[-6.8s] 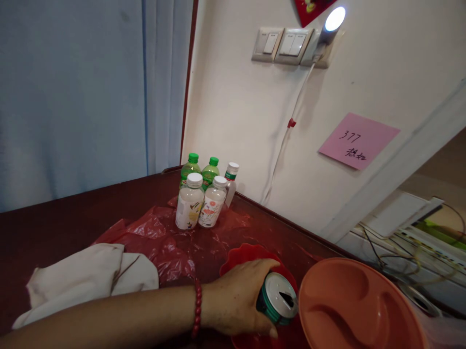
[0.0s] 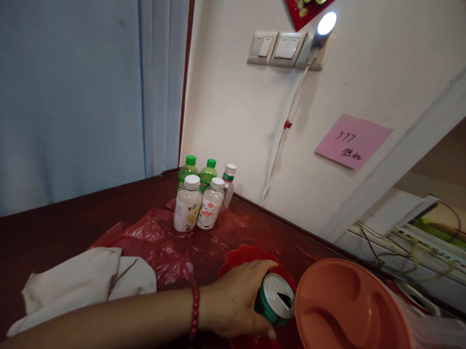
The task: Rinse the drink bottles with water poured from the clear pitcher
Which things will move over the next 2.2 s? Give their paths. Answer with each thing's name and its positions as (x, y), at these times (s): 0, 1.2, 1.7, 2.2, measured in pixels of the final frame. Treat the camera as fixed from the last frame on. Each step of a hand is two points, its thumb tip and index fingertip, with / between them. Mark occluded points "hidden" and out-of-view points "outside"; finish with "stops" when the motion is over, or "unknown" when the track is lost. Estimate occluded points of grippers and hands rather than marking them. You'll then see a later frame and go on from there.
left hand: (270, 346)/(278, 266) (273, 346)/(278, 265) (271, 343)/(276, 264) outside/(295, 276)

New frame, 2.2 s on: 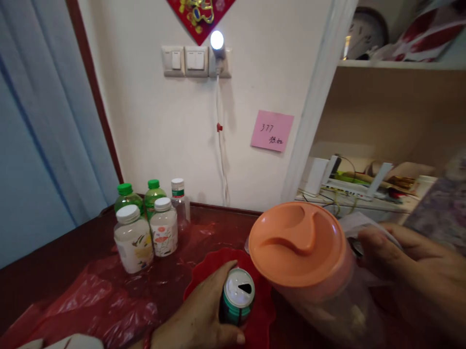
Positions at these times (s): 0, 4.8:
clear pitcher with orange lid: (317, 276) (268, 209)
left hand: (250, 344)/(251, 267) (150, 210)/(129, 183)

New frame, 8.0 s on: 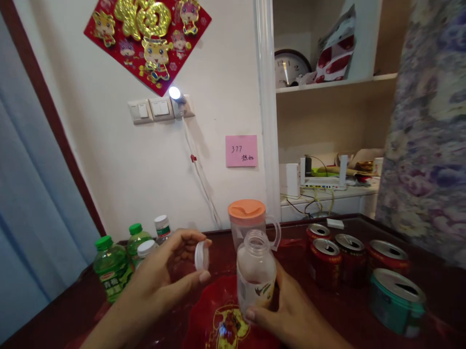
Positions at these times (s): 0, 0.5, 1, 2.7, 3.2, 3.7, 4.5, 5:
clear pitcher with orange lid: (248, 222) (248, 222) (248, 222) (252, 233) (261, 244) (280, 268) (260, 259) (260, 262)
clear bottle with white and yellow label: (256, 276) (256, 277) (253, 284) (226, 289) (225, 294) (224, 300) stops
left hand: (209, 267)/(206, 242) (296, 335)/(303, 293) unknown
right hand: (251, 310)/(246, 267) (252, 311)/(251, 267) (252, 319)/(248, 276) (272, 216)/(273, 233) unknown

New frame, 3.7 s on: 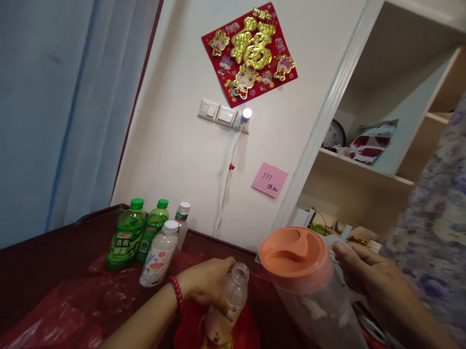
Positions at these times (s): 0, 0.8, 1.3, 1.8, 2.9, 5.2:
clear pitcher with orange lid: (313, 296) (297, 281) (296, 283) (295, 280) (292, 279) (302, 273)
right hand: (334, 245)/(346, 269) (310, 238)/(313, 245) (307, 238)/(314, 248) (304, 236)/(313, 246) (301, 231)/(308, 240) (312, 226)/(313, 234)

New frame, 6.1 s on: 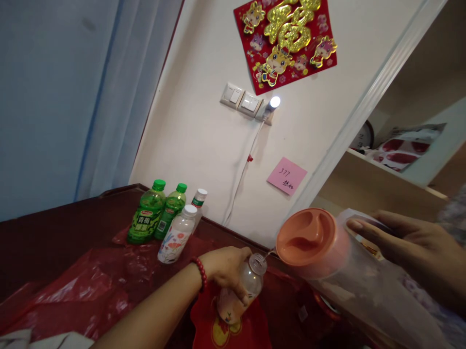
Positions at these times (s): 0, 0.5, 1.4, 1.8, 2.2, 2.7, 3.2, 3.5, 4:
right hand: (356, 225)/(351, 236) (351, 226)/(344, 234) (348, 225)/(343, 234) (349, 227)/(343, 233) (346, 225)/(345, 234) (344, 227)/(342, 230) (343, 228)/(340, 231) (341, 226)/(340, 232) (342, 227)/(342, 237)

